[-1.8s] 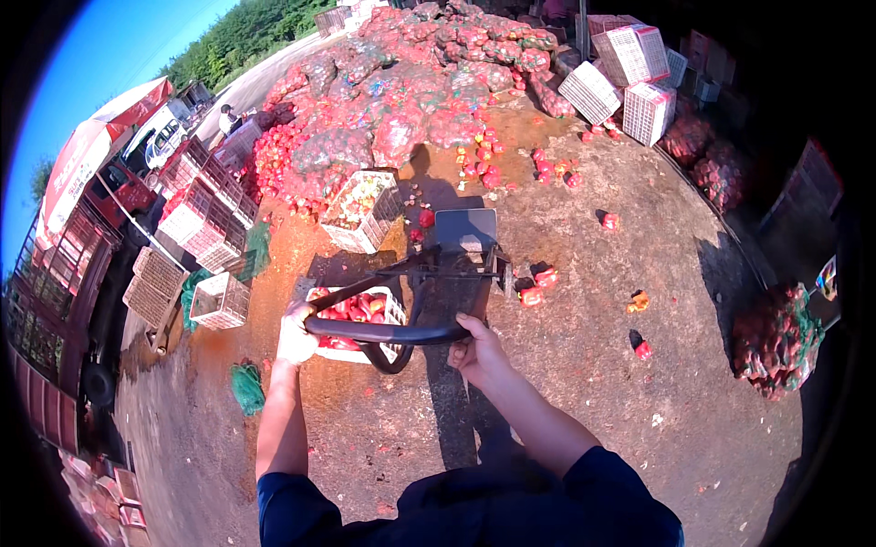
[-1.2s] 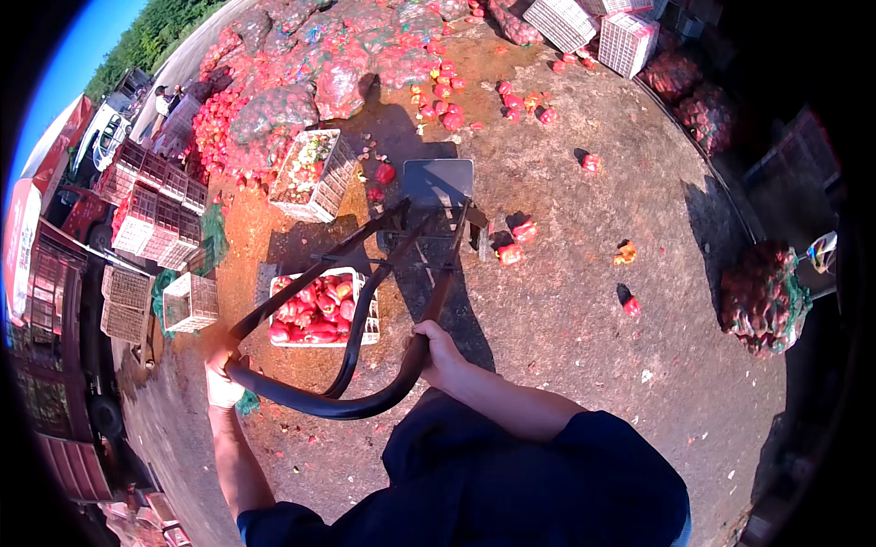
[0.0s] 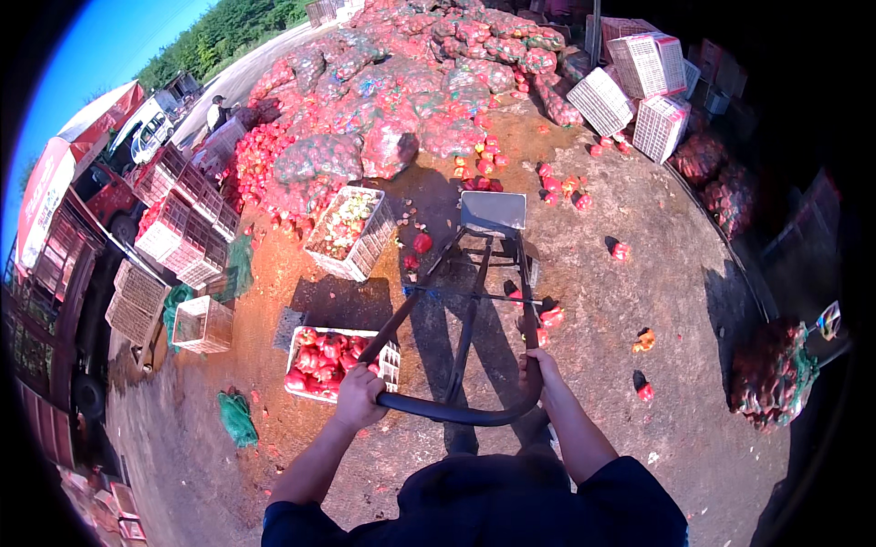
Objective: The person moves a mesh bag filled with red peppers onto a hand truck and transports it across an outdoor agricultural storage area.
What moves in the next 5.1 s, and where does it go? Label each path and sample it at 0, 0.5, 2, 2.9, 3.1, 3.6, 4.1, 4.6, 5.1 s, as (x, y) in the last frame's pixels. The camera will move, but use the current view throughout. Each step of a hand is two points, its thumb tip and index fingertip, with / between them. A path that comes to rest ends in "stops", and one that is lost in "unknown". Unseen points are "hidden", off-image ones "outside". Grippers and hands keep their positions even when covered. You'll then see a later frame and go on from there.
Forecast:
black metal hand truck: (474, 301) (518, 255) (505, 212) stops
left hand: (386, 396)/(378, 391) (493, 303)/(484, 301) (512, 345)/(511, 346) (562, 239)/(563, 245) (550, 221)/(550, 226) (549, 204)/(551, 208) (508, 190)/(507, 193) (497, 166)/(497, 170) (468, 174)/(468, 182)
right hand: (530, 350)/(526, 358) (604, 247)/(591, 256) (659, 226)/(657, 229) (616, 164)/(616, 165) (604, 160)/(604, 161) (568, 131)/(568, 134) (546, 127)/(546, 130) (509, 112)/(509, 115) (483, 106)/(484, 109)

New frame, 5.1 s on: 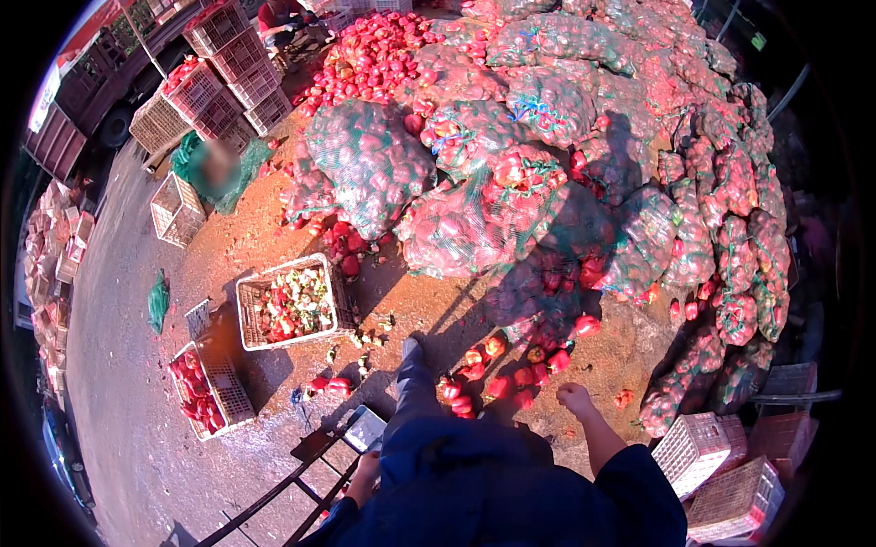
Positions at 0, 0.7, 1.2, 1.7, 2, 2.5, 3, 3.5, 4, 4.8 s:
left hand: (386, 455)/(383, 453) (326, 359)/(326, 359) (336, 335)/(336, 335) (344, 274)/(341, 282) (339, 202)/(333, 205) (334, 128)/(321, 123) (344, 113)/(332, 107) (339, 115)/(334, 119) (334, 121)/(327, 122) (338, 121)/(336, 120)
right hand: (558, 393)/(558, 391) (517, 354)/(517, 354) (514, 301)/(516, 301) (484, 231)/(491, 227) (425, 191)/(438, 185) (390, 158)/(410, 157) (395, 160)/(411, 157) (397, 161)/(410, 154) (397, 168)/(409, 155) (400, 172)/(410, 156)

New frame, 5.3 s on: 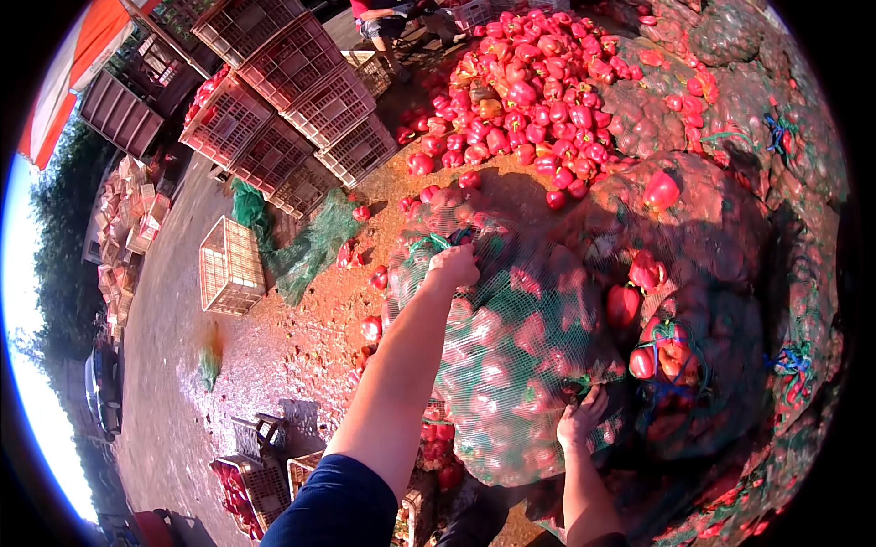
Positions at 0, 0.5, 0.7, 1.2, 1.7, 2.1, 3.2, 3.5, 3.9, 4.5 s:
large green mesh bag of red peppers: (513, 356) (509, 354) (508, 383) (473, 441) (468, 494) (486, 499) (492, 508) (478, 520) outside outside
left hand: (470, 266)/(470, 256) (453, 380)/(455, 364) (451, 472)/(453, 457) outside outside outside outside outside outside unknown
right hand: (572, 401)/(598, 385) (571, 422)/(595, 396) (562, 485)/(579, 459) outside outside (574, 453)/(590, 437) (578, 497)/(576, 486) (591, 535)/(583, 529) outside outside

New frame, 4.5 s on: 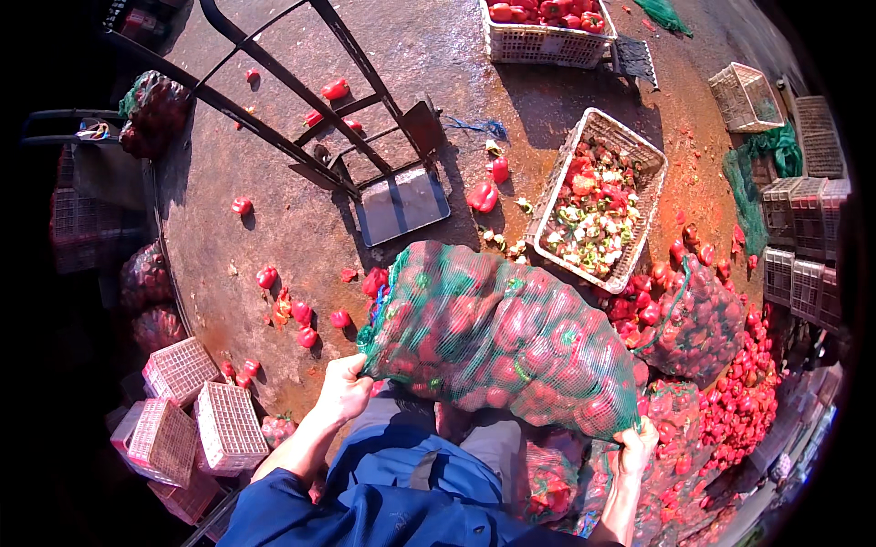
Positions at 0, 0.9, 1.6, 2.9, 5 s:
large green mesh bag of red peppers: (500, 335) (453, 180) stops
left hand: (365, 381)/(374, 372) (321, 337)/(321, 325) (485, 310)/(491, 308) (484, 333)/(493, 327) (487, 353)/(491, 342)
right hand: (626, 430)/(631, 429) (536, 403)/(542, 396) (380, 477)/(381, 474) (352, 426)/(353, 422) (452, 500)/(458, 498)

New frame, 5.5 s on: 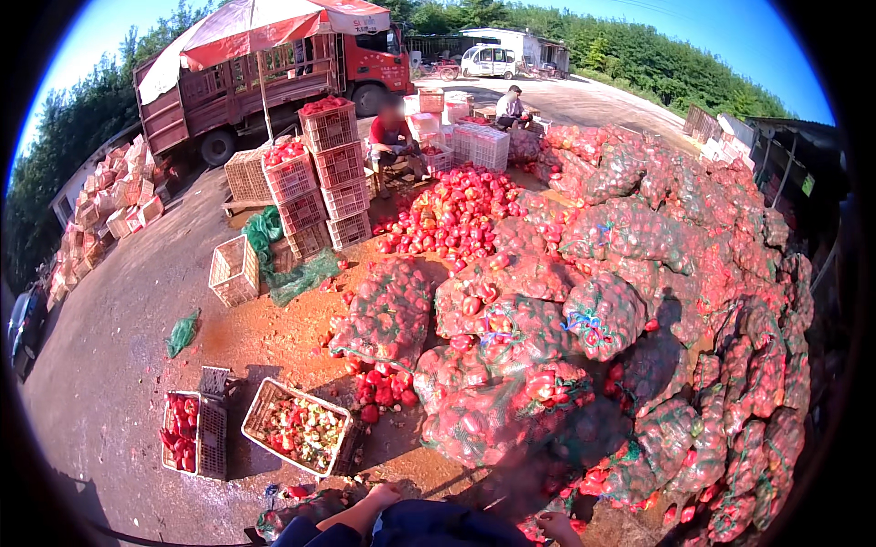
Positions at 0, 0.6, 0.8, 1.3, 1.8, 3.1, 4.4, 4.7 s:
left hand: (399, 497)/(400, 495) (391, 498)/(391, 494) (385, 501)/(386, 495) (382, 493)/(384, 492) (447, 482)/(449, 479) (580, 531)/(574, 529) (608, 533)/(603, 531) (610, 517)/(603, 517)
right hand: (538, 521)/(539, 519) (534, 512)/(543, 500) (551, 451)/(566, 428) outside outside (707, 511)/(705, 508) (713, 419)/(709, 416) (718, 417)/(714, 413)

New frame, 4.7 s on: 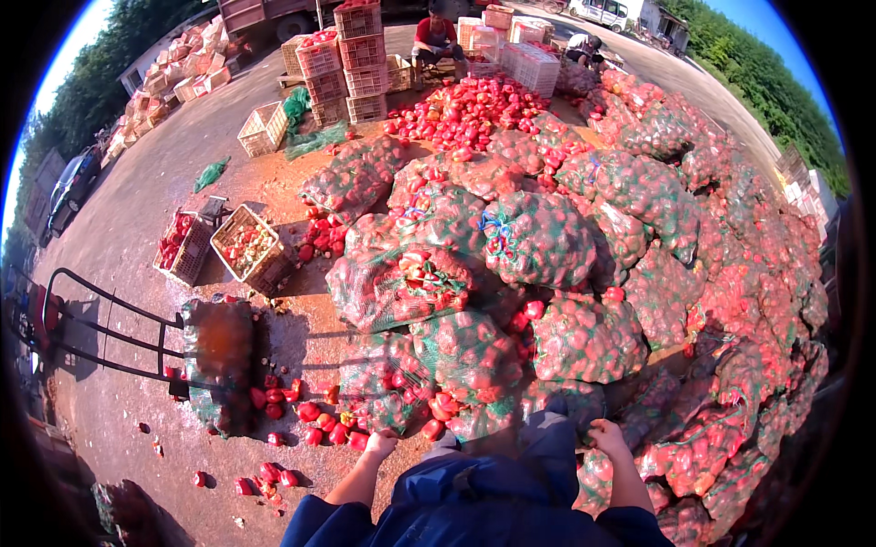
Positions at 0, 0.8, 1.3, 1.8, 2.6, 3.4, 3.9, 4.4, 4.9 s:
green mesh pepper bag with blue tie: (539, 238) (539, 238) (537, 239) (532, 243) (550, 285) (476, 385) (476, 391) (475, 400) (480, 404)
left hand: (398, 439)/(397, 436) (440, 404)/(435, 400) (517, 261)/(499, 247) (506, 239)/(503, 242) (570, 344)/(567, 342) (395, 403)/(393, 401) (393, 406)/(396, 410) (399, 414)/(401, 419) (411, 417)/(408, 422)
right hand: (591, 433)/(592, 425) (572, 434)/(573, 425) (561, 446)/(568, 430) (570, 454)/(565, 447) (562, 432)/(566, 423) (556, 369)/(566, 368) (547, 387)/(564, 384) (555, 379)/(566, 380) (560, 411)/(565, 408)

